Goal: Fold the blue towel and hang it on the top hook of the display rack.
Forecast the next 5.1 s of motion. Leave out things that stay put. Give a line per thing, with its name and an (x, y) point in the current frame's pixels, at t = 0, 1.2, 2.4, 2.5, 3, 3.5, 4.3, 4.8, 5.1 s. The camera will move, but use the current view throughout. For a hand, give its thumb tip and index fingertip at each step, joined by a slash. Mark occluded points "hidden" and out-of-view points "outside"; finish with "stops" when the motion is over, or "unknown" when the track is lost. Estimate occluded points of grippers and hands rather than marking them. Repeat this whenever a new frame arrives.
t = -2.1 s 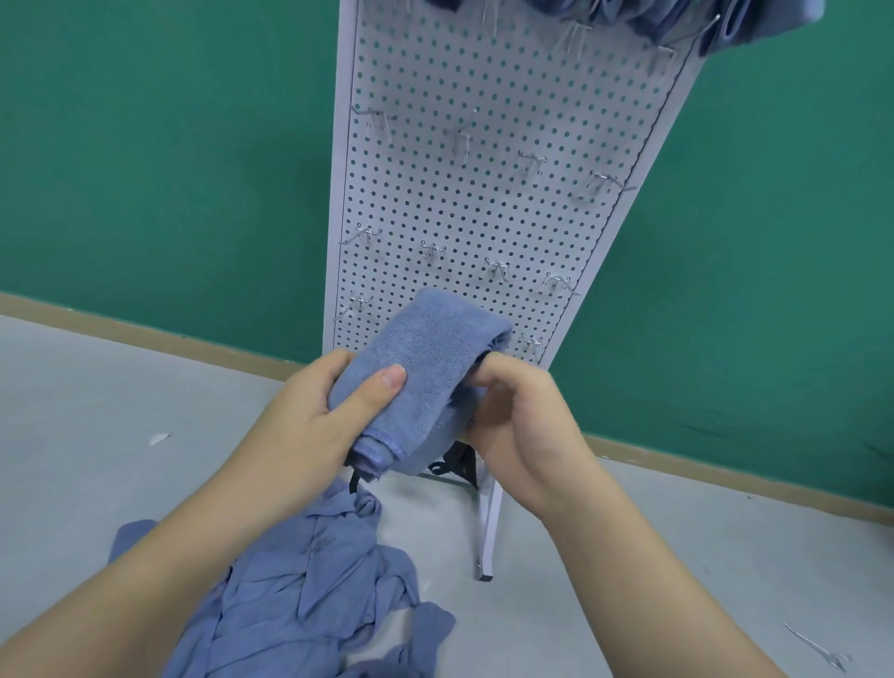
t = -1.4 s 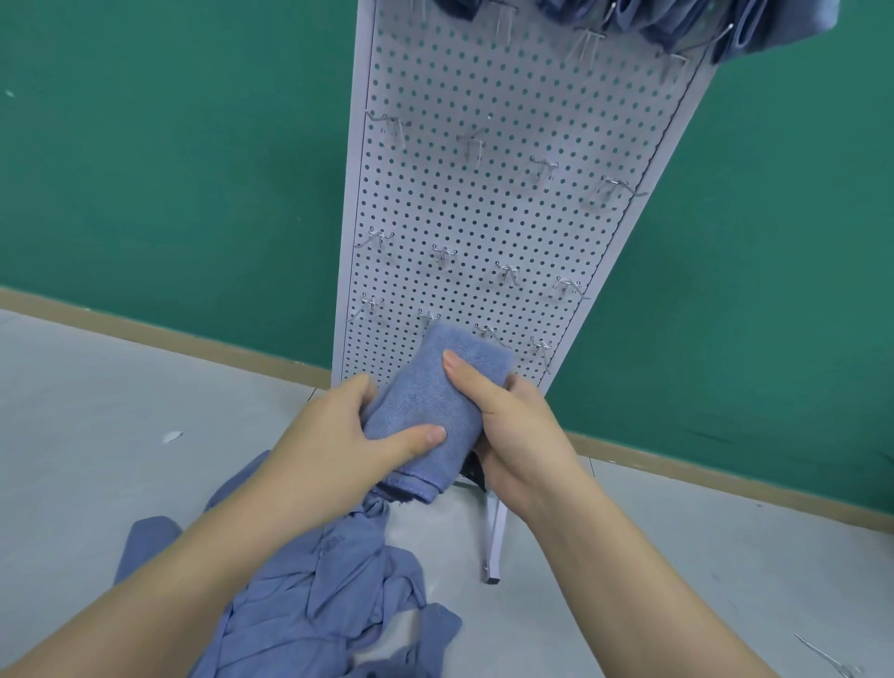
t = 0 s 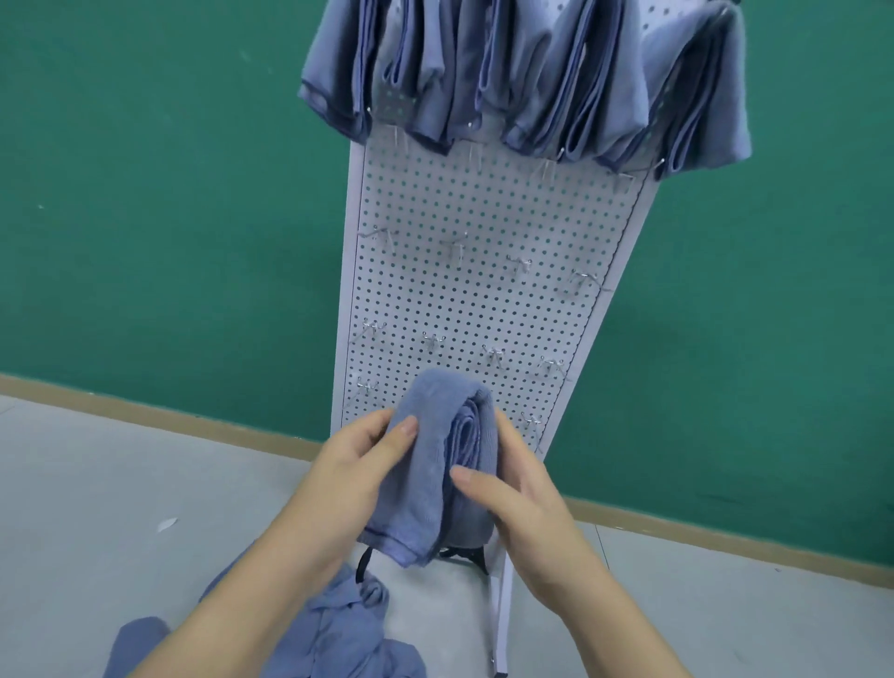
blue towel: (436, 454) (422, 165) (370, 90) (372, 103) (379, 165) (392, 207) stops
left hand: (423, 420)/(432, 428) (407, 1)/(457, 40) (333, 78)/(349, 84) (339, 95)/(348, 107) (356, 159)/(345, 181) (297, 290)/(282, 279) (322, 543)/(332, 521) (324, 582)/(315, 598) (316, 596)/(324, 578)
right hand: (450, 467)/(448, 406) (479, 129)/(465, 39) (393, 85)/(381, 71) (395, 99)/(390, 89) (392, 186)/(392, 199) (401, 280)/(429, 256) (404, 603)/(399, 595) (354, 651)/(382, 630) (371, 635)/(383, 641)

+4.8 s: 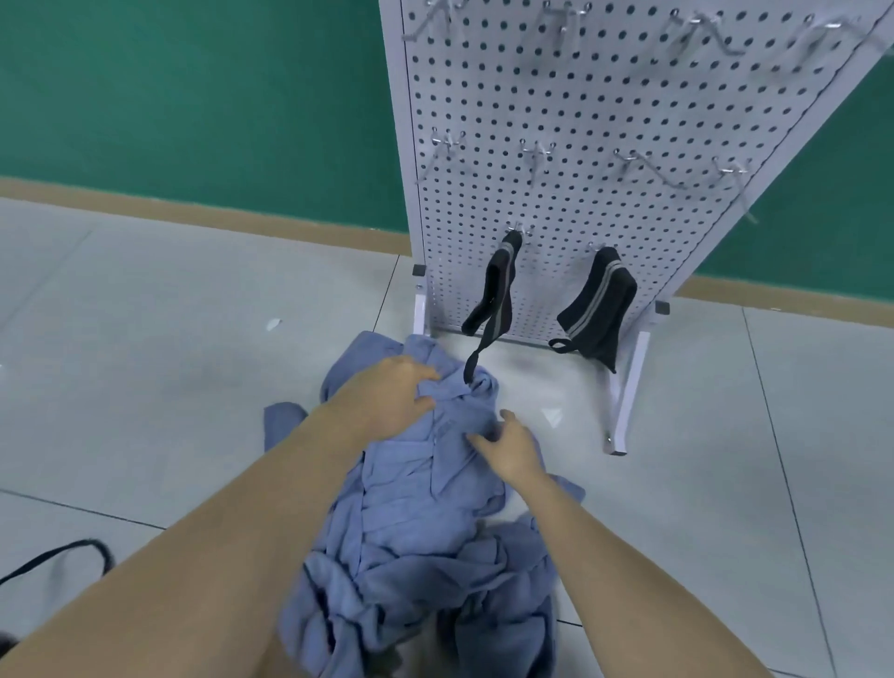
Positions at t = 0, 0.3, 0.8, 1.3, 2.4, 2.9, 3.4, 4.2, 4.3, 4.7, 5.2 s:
blue towel with lettering: (454, 412) (455, 413) (499, 417) (526, 427) (549, 471) (571, 401) (525, 478) (572, 458) (560, 443) (566, 455) (501, 465)
left hand: (431, 393)/(424, 406) (425, 403)/(430, 383) (487, 391)/(473, 372) (459, 363)/(438, 384) (582, 399)/(553, 347) (526, 327)/(543, 329) (573, 449)/(518, 427) (542, 476)/(470, 438) (524, 449)/(481, 424) (548, 487)/(506, 451) (503, 344)/(524, 333)
right hand: (470, 438)/(496, 419) (485, 424)/(499, 432) (483, 363)/(490, 373) (637, 298)/(630, 316) (574, 349)/(583, 360) (662, 235)/(643, 262) (771, 198)/(742, 236) (726, 261)/(768, 306) (704, 271)/(737, 317) (653, 302)/(688, 334) (559, 353)/(570, 325)

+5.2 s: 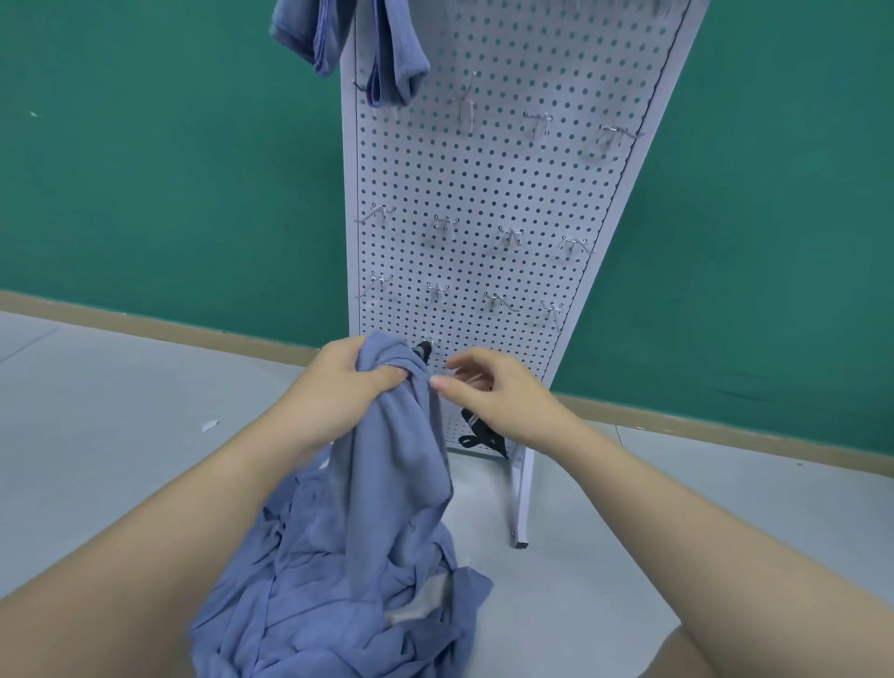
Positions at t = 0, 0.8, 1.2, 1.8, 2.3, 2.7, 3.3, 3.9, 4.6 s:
blue towel with lettering: (391, 454) (388, 431) (411, 443) (419, 450) (412, 434) (411, 426) (445, 391) (469, 409) (463, 412)
left hand: (396, 371)/(408, 365) (393, 357)/(377, 360) (422, 374)/(423, 362) (424, 397)/(447, 386) (444, 379)/(431, 371) (440, 370)/(442, 360) (361, 344)/(364, 347) (357, 340)/(363, 350) (354, 340)/(357, 347)
right hand: (430, 380)/(442, 373) (464, 366)/(474, 391) (462, 376)/(431, 369) (456, 368)/(454, 370) (461, 357)/(453, 379) (460, 347)/(449, 362) (557, 311)/(541, 323) (588, 310)/(565, 321) (571, 326)/(562, 324)

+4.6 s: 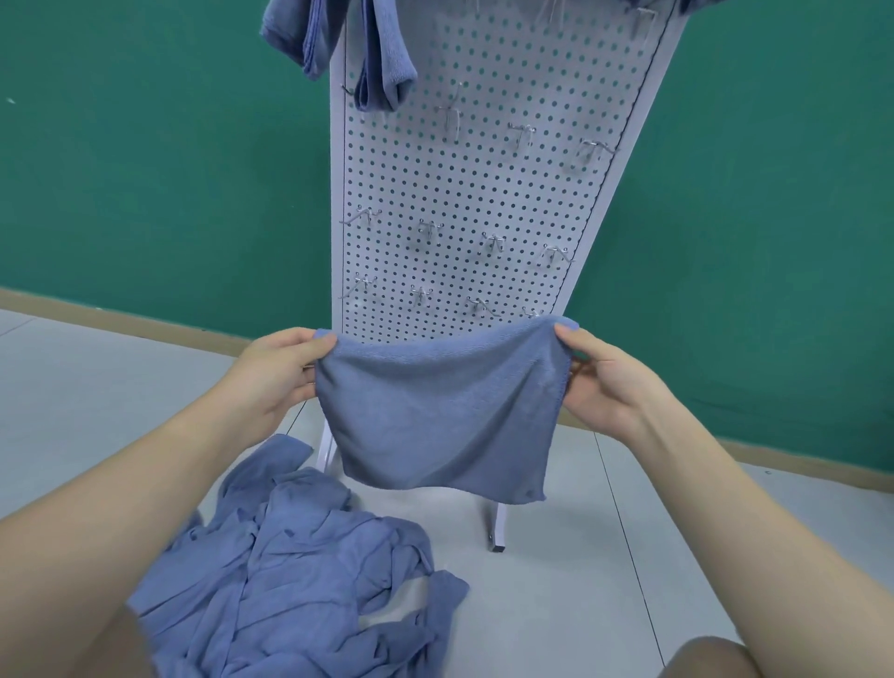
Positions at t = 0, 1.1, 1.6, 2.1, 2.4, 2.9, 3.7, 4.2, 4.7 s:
blue towel with lettering: (441, 412) (424, 413) (408, 392) (415, 372) (428, 391) (413, 449) (393, 431) (381, 430) (389, 448)
left hand: (334, 339)/(338, 346) (321, 303)/(323, 305) (297, 302)/(302, 315) (310, 279)/(310, 266) (309, 301)/(303, 275) (342, 382)/(338, 385) (379, 337)/(380, 363) (362, 357)/(385, 331) (399, 341)/(403, 355)
right hand: (548, 331)/(540, 329) (530, 339)/(523, 342) (539, 347)/(539, 351) (566, 316)/(562, 312) (568, 324)/(556, 306) (480, 395)/(475, 383) (411, 340)/(397, 356) (391, 334)/(379, 347) (416, 334)/(403, 350)

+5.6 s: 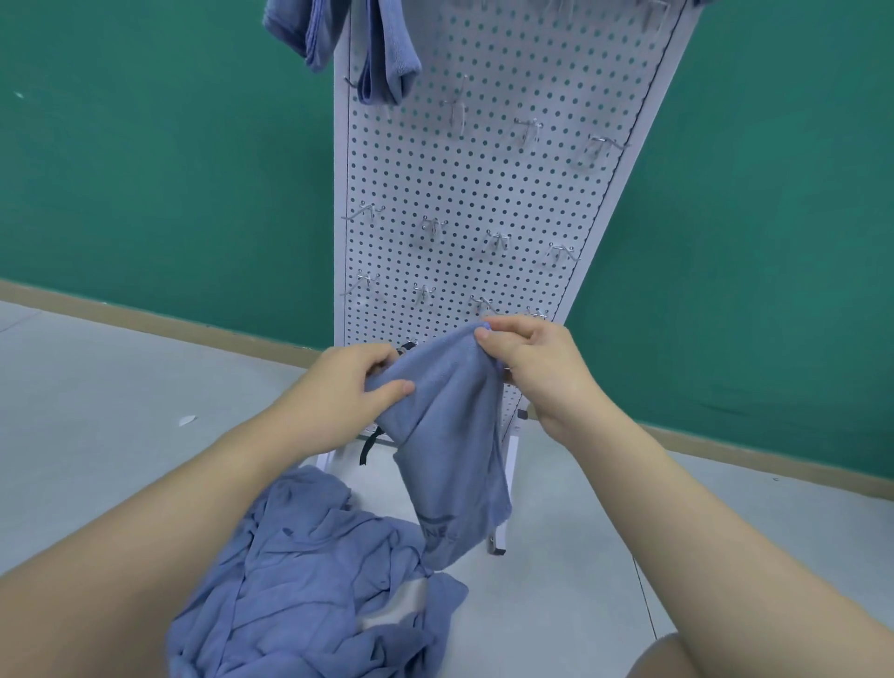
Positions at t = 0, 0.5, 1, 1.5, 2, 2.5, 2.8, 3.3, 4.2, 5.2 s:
blue towel with lettering: (450, 431) (440, 418) (463, 409) (403, 444) (430, 410) (445, 391) (491, 346) (519, 365) (485, 387) (481, 375)
left hand: (408, 383)/(386, 393) (424, 371)/(452, 322) (424, 376)/(361, 391) (443, 356)/(434, 347) (425, 332)/(420, 319) (455, 288)/(449, 277) (473, 288)/(473, 284) (525, 300)/(512, 282) (479, 319)/(493, 340) (473, 374)/(490, 364)
right hand: (475, 327)/(473, 322) (496, 324)/(494, 333) (509, 313)/(502, 317) (468, 322)/(467, 327) (480, 318)/(492, 314) (494, 298)/(476, 297) (555, 263)/(548, 250) (573, 263)/(561, 279) (498, 287)/(513, 337) (509, 294)/(534, 333)

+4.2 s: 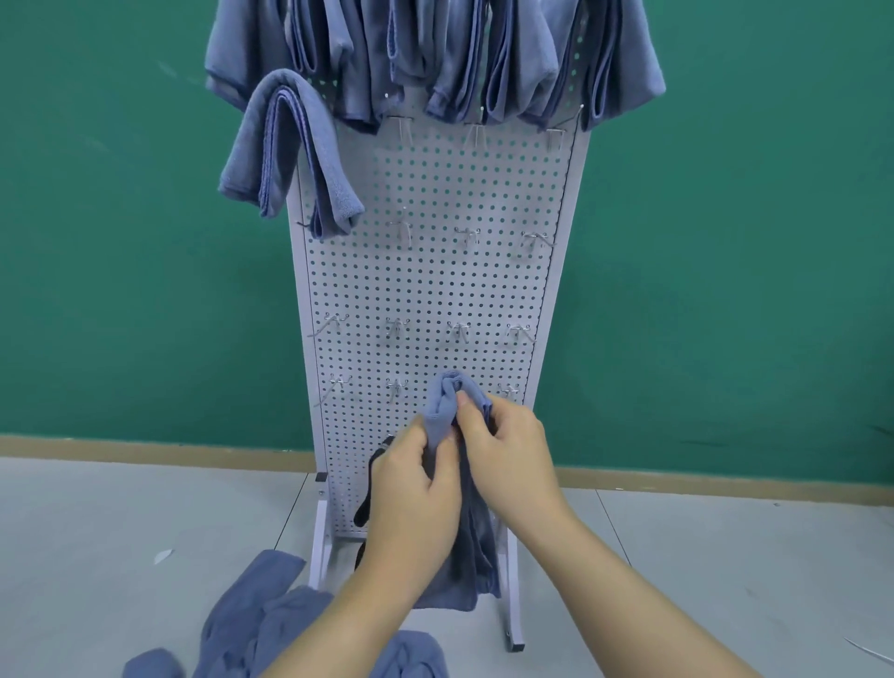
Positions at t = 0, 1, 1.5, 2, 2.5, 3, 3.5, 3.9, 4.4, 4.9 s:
blue towel with lettering: (464, 496) (458, 485) (521, 431) (507, 469) (504, 465) (490, 458) (482, 421) (462, 410) (385, 294) (326, 230)
left hand: (448, 428)/(464, 448) (451, 482)/(465, 472) (386, 514)/(393, 518) (502, 520)/(484, 451) (530, 562)/(498, 552) (486, 573)/(463, 551) (483, 434)/(469, 401) (471, 432)/(453, 431) (435, 282)/(444, 278) (391, 174)/(390, 180)
right hand: (461, 393)/(482, 442) (471, 401)/(501, 435) (594, 351)/(596, 377) (514, 397)/(508, 378) (552, 375)/(539, 357) (553, 362)/(542, 355) (542, 333)/(526, 329) (552, 322)/(540, 316) (490, 371)/(513, 217) (421, 224)/(385, 130)

